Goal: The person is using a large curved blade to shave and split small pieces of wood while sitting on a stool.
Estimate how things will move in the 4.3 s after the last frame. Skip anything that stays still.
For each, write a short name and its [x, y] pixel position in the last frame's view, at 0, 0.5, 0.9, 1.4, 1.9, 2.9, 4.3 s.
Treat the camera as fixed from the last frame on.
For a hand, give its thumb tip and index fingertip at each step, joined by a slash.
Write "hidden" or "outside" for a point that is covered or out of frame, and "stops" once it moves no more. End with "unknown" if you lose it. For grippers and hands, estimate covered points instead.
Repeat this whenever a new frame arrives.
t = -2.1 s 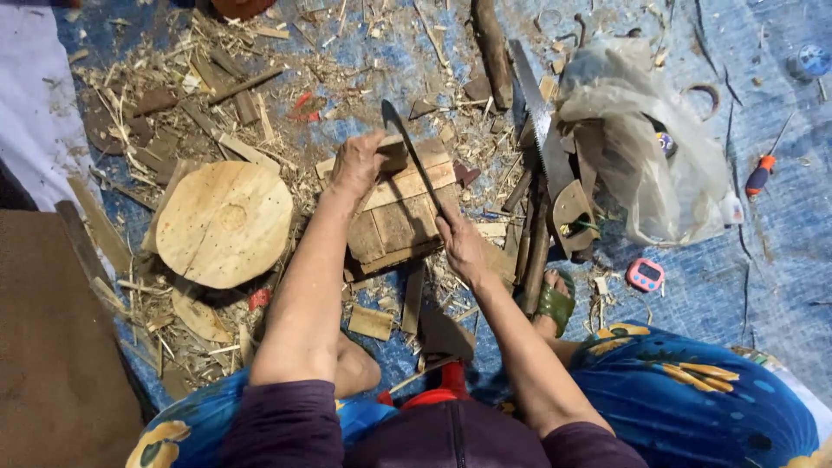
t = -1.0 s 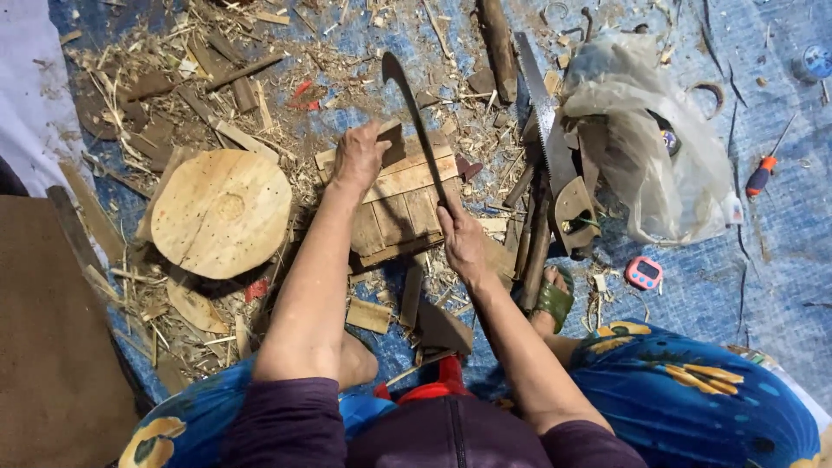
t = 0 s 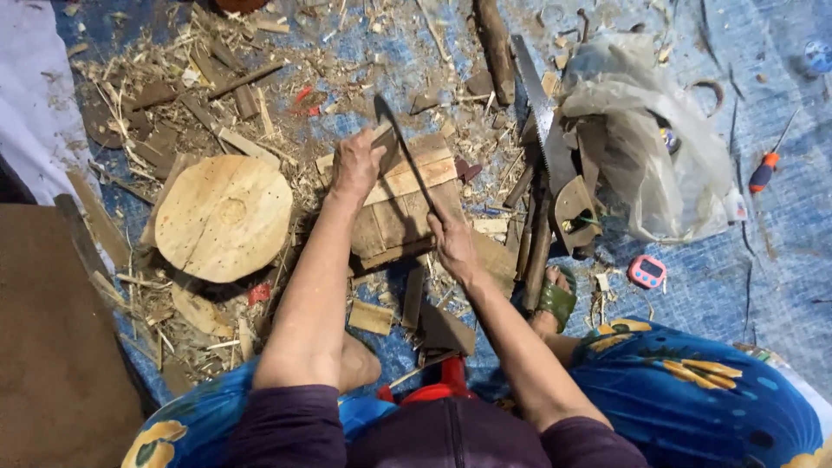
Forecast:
left hand: [392, 150]/[380, 139] [388, 152]/[383, 139] [390, 151]/[382, 145] [400, 157]/[389, 144] [389, 157]/[385, 147] stops

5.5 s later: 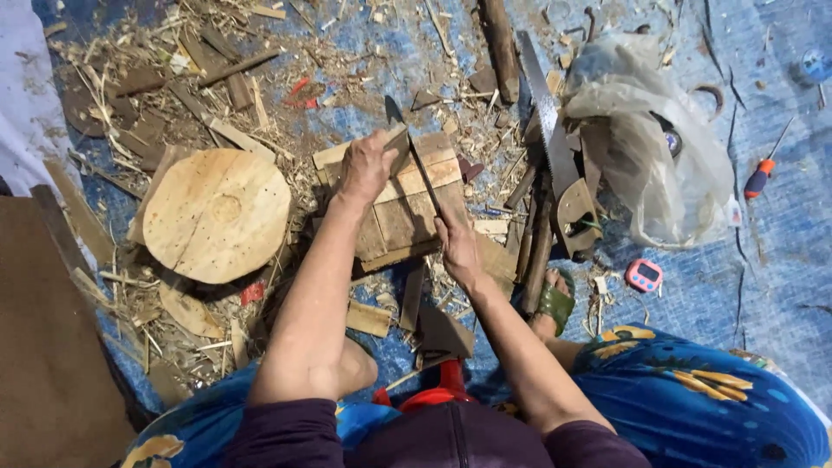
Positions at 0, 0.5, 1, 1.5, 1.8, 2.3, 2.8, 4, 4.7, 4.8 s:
large curved billhook blade: [432, 195] [436, 199] [434, 200] [456, 179] [440, 186] [434, 198] [445, 177] [438, 210] [442, 206] [442, 198]
small flat wooden plank: [395, 147] [394, 143] [396, 146] [383, 162] [382, 161] [395, 148] [391, 144] [372, 164] [391, 167] [392, 161]
left hand: [402, 156]/[391, 154] [397, 156]/[388, 151] [401, 155]/[391, 152] [382, 174]/[373, 171] [373, 165]/[370, 161] [402, 161]/[395, 159] [401, 151]/[391, 139] [364, 171]/[350, 162] [389, 176]/[387, 169] [385, 171]/[383, 166]
right hand: [432, 217]/[429, 192] [442, 214]/[432, 201] [434, 214]/[430, 201] [465, 204]/[459, 183] [443, 219]/[442, 197] [432, 225]/[432, 203] [448, 205]/[445, 186] [445, 229]/[439, 215] [449, 236]/[444, 214] [445, 229]/[441, 202]

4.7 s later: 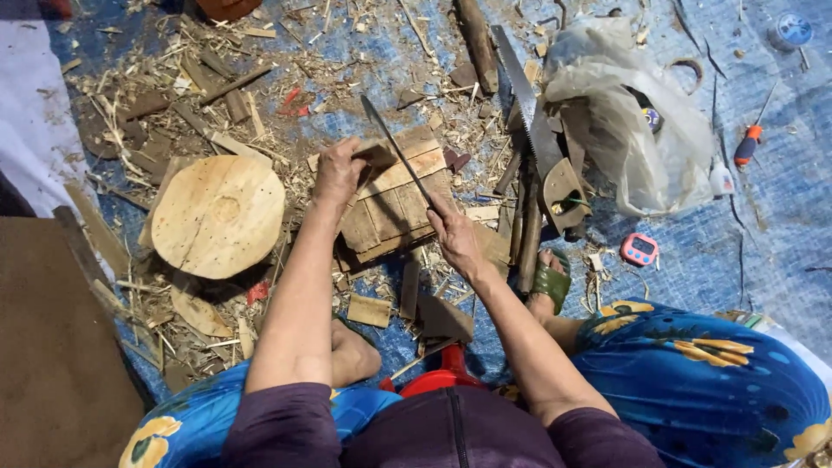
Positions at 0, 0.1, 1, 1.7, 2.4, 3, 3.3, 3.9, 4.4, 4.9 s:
large curved billhook blade: [421, 189] [419, 179] [418, 189] [418, 185] [422, 169] [418, 189] [415, 186] [416, 192] [412, 189] [413, 185]
left hand: [372, 167]/[369, 160] [369, 163]/[366, 158] [374, 154]/[369, 149] [367, 123]/[353, 147] [379, 145]/[360, 153] [375, 154]/[360, 156] [372, 157]/[360, 156] [368, 160]/[366, 151] [367, 163]/[363, 157] [365, 165]/[360, 158]
right hand: [430, 216]/[424, 196] [424, 208]/[419, 184] [424, 210]/[418, 188] [425, 206]/[419, 192] [425, 198]/[420, 174] [427, 208]/[421, 189] [420, 210]/[416, 194] [424, 221]/[421, 202] [419, 209]/[414, 190] [417, 204]/[414, 188]

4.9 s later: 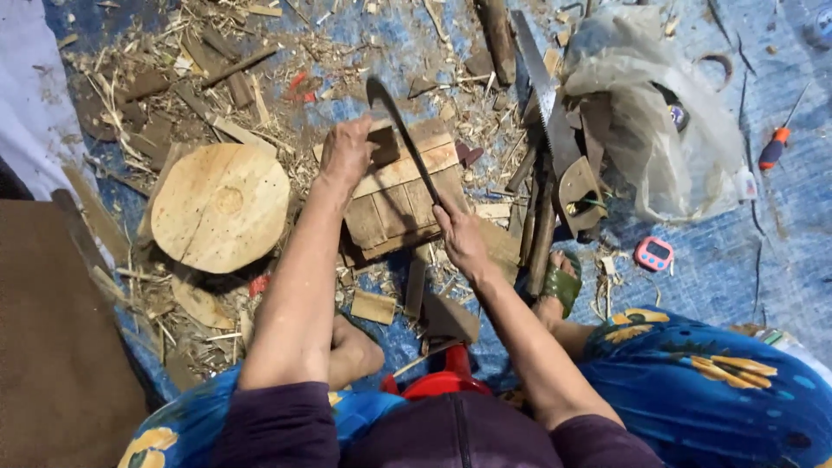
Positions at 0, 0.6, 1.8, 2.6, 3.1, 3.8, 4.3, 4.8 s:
large curved billhook blade: [428, 181] [430, 169] [433, 185] [426, 182] [426, 177] [427, 193] [434, 197] [441, 202]
small flat wooden plank: [382, 140] [382, 134] [383, 141] [381, 129] [382, 127] [382, 135] [385, 164] [402, 164]
left hand: [376, 155]/[371, 148] [383, 149]/[379, 143] [359, 147]/[352, 137] [370, 117]/[369, 134] [375, 128]/[375, 124] [372, 131]/[372, 142] [381, 191]/[388, 173] [394, 172]/[372, 174]
right hand: [431, 202]/[428, 184] [434, 200]/[432, 180] [438, 209]/[438, 187] [433, 206]/[433, 185] [433, 204]/[432, 180] [452, 240]/[435, 187] [440, 205]/[432, 189] [442, 212]/[435, 199]

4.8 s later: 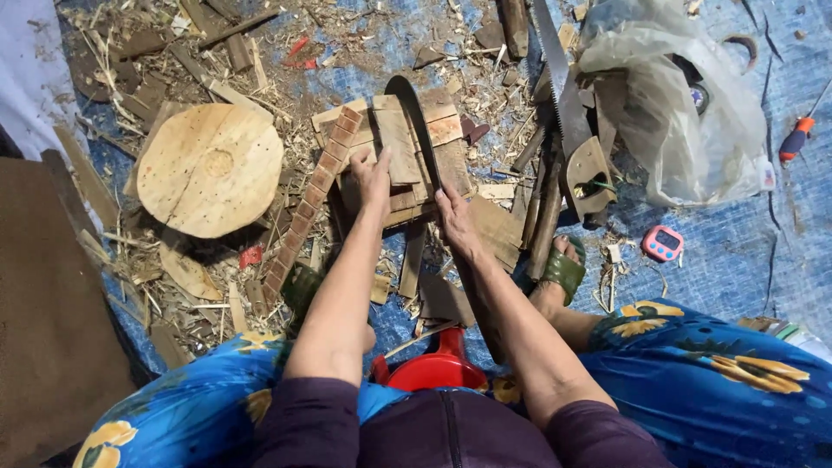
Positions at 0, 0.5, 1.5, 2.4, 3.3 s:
large curved billhook blade: [434, 179] [436, 158] [422, 160] [422, 153] [410, 171]
small flat wooden plank: [397, 140] [381, 111] [376, 108] [370, 107] [367, 110]
left hand: [387, 147]/[365, 150] [383, 132]/[374, 126] [368, 104]/[370, 99] [360, 100]/[364, 68] [359, 107]/[357, 101]
right hand: [435, 190]/[429, 176] [441, 176]/[436, 155] [431, 188]/[428, 167] [425, 180]/[421, 154] [417, 193]/[416, 172]

